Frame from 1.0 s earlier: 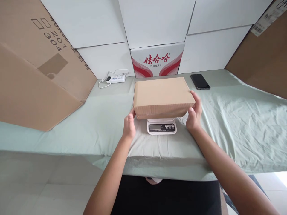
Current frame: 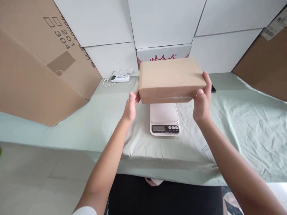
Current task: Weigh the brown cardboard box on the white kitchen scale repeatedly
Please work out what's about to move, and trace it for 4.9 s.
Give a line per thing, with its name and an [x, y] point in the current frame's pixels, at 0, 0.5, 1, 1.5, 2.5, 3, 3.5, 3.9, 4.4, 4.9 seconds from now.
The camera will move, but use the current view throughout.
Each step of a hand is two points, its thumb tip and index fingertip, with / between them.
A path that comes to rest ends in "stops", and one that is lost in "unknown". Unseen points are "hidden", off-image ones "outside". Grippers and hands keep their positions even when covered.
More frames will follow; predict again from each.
small brown cardboard box: [171, 81] [163, 86] [163, 86] [163, 86] [169, 99] [169, 99] [170, 82] [163, 85] [164, 87] [164, 87]
left hand: [130, 91]/[145, 88] [139, 90]/[147, 90] [140, 90]/[147, 91] [140, 90]/[147, 89] [137, 116]/[146, 105] [136, 116]/[141, 102] [133, 96]/[141, 90] [140, 89]/[144, 88] [138, 90]/[141, 88] [140, 90]/[146, 89]
right hand: [194, 93]/[199, 74] [178, 91]/[182, 80] [178, 90]/[182, 80] [178, 91]/[182, 80] [187, 115]/[197, 95] [190, 114]/[201, 94] [195, 101]/[200, 77] [178, 91]/[183, 78] [181, 92]/[188, 79] [180, 93]/[183, 80]

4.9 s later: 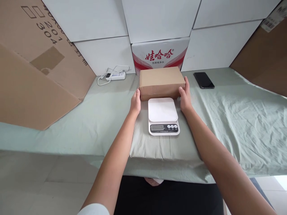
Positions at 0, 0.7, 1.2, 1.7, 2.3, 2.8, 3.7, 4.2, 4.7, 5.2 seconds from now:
small brown cardboard box: [162, 84] [170, 87] [167, 97] [166, 97] [168, 95] [163, 79] [162, 82] [162, 83] [171, 79] [170, 96]
left hand: [137, 88]/[143, 87] [131, 108]/[138, 94] [132, 111]/[138, 102] [133, 112]/[139, 102] [131, 110]/[139, 98] [136, 85]/[142, 82] [138, 87]/[142, 86] [138, 88]/[143, 87] [131, 101]/[139, 89] [136, 114]/[142, 101]
right hand: [178, 89]/[182, 76] [193, 105]/[204, 81] [187, 112]/[196, 91] [188, 111]/[195, 91] [195, 107]/[196, 88] [181, 83]/[182, 71] [180, 86]/[182, 75] unknown

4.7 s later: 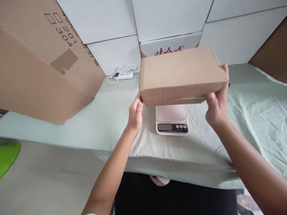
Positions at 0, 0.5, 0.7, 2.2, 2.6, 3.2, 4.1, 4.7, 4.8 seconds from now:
small brown cardboard box: [182, 77] [180, 94] [180, 95] [175, 77] [172, 81] [171, 80] [170, 80] [179, 71] [180, 85]
left hand: [140, 99]/[147, 87] [144, 113]/[150, 100] [145, 113]/[150, 101] [149, 86]/[152, 81] [147, 86]/[150, 84] [147, 86]/[149, 83] [148, 86]/[151, 83] [146, 90]/[150, 79] [144, 106]/[148, 91]
right hand: [204, 97]/[216, 67] [197, 114]/[212, 85] [197, 116]/[212, 87] [189, 86]/[199, 68] [185, 86]/[192, 72] [186, 85]/[193, 72] [184, 88]/[191, 73] [198, 90]/[214, 62] [200, 108]/[218, 78]

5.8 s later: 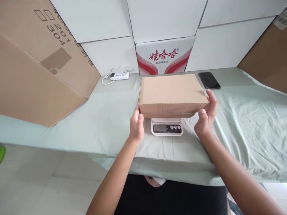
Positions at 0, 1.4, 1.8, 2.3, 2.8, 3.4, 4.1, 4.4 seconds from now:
small brown cardboard box: [172, 96] [166, 81] [166, 81] [167, 81] [170, 76] [177, 94] [173, 96] [172, 96]
left hand: [140, 113]/[143, 99] [144, 87]/[147, 85] [145, 86]/[147, 84] unknown
right hand: [199, 112]/[204, 91] [181, 85]/[186, 73] [181, 85]/[187, 73] [181, 85]/[185, 74] [186, 85]/[195, 67] [194, 118]/[213, 90] [193, 118]/[207, 91] [197, 114]/[205, 91]

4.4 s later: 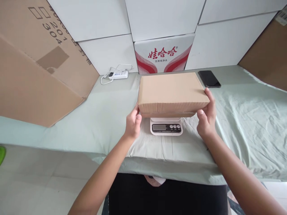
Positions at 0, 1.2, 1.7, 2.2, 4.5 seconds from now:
small brown cardboard box: [172, 96] [167, 80] [167, 80] [169, 75] [175, 90]
left hand: [139, 114]/[144, 100] [144, 85]/[147, 83] [143, 86]/[148, 83] [146, 86]/[150, 84] [140, 104]/[145, 95]
right hand: [197, 113]/[205, 90] [183, 84]/[188, 72] [182, 87]/[188, 73] [180, 89]/[188, 71] [195, 106]/[211, 77]

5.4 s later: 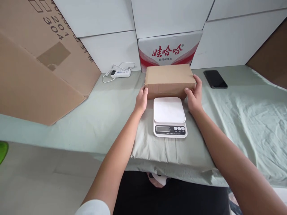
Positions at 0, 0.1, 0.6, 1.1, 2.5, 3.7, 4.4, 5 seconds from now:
small brown cardboard box: [170, 81] [170, 82] [170, 81] [170, 81] [170, 81] [175, 75] [176, 97] [178, 97]
left hand: [146, 85]/[149, 85] [146, 85]/[148, 85] [147, 86]/[149, 86] [147, 86]/[149, 86] [147, 86]/[149, 85] [141, 90]/[145, 83] [145, 109]/[149, 102] [146, 109]/[148, 100]
right hand: [184, 90]/[191, 76] [183, 90]/[191, 76] [183, 87]/[191, 74] [184, 89]/[192, 73] [184, 88]/[191, 73] [196, 94]/[209, 67] [192, 114]/[209, 89] [204, 114]/[211, 89]

